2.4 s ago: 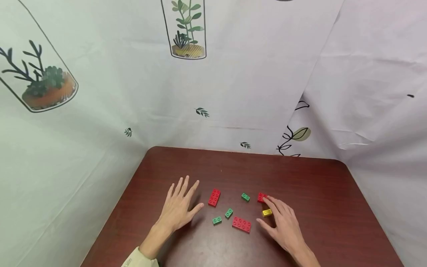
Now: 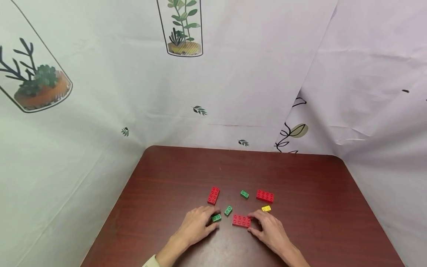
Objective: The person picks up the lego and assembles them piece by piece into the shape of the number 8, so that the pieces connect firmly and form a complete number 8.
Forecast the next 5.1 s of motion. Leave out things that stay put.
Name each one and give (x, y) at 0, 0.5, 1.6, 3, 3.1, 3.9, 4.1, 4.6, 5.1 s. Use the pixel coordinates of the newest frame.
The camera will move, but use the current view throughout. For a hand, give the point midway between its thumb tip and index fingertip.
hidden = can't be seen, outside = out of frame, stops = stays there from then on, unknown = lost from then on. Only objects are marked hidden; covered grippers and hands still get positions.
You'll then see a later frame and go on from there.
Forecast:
small green lego brick: (216, 218) (217, 220) (219, 224) (222, 225) (224, 224) (232, 217) stops
left hand: (216, 221) (216, 223) (217, 230) (222, 230) (222, 229) (231, 222) stops

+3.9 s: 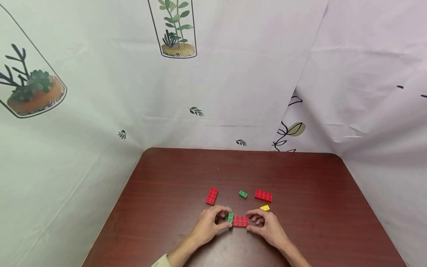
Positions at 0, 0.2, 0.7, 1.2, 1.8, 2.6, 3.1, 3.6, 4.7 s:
right hand: (244, 224) (244, 224) (244, 225) (244, 225) (244, 225) (244, 225) (244, 225) (244, 225) (257, 206)

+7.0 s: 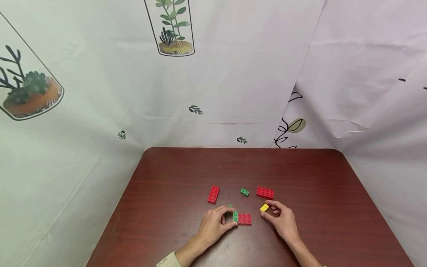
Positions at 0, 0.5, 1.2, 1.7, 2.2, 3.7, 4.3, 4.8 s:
small yellow lego brick: (264, 208) (264, 208) (264, 208) (262, 208) (261, 208) (253, 212) (251, 215) (250, 217)
right hand: (262, 211) (262, 212) (261, 211) (259, 210) (257, 210) (250, 216) (248, 219) (247, 220)

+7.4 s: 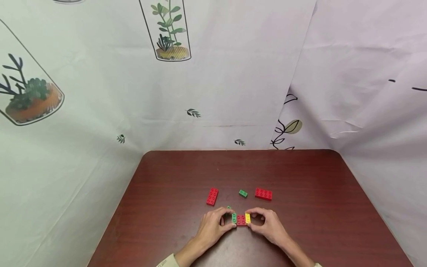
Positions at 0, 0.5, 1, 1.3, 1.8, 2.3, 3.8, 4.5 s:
left hand: (233, 223) (233, 223) (228, 219) (221, 214) (212, 205) (207, 202) stops

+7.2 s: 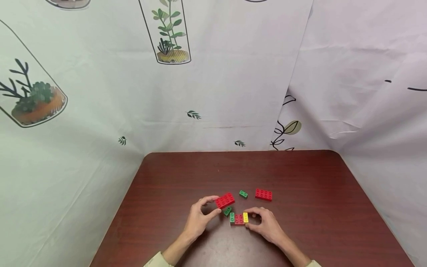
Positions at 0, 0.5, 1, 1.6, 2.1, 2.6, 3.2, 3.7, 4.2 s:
red 2x4 lego brick: (225, 200) (232, 203) (236, 207) stops
left hand: (217, 207) (224, 208) (228, 211) stops
right hand: (242, 223) (241, 221) (242, 218) (242, 217) (242, 216) (242, 216) (242, 216) (242, 216) (240, 213)

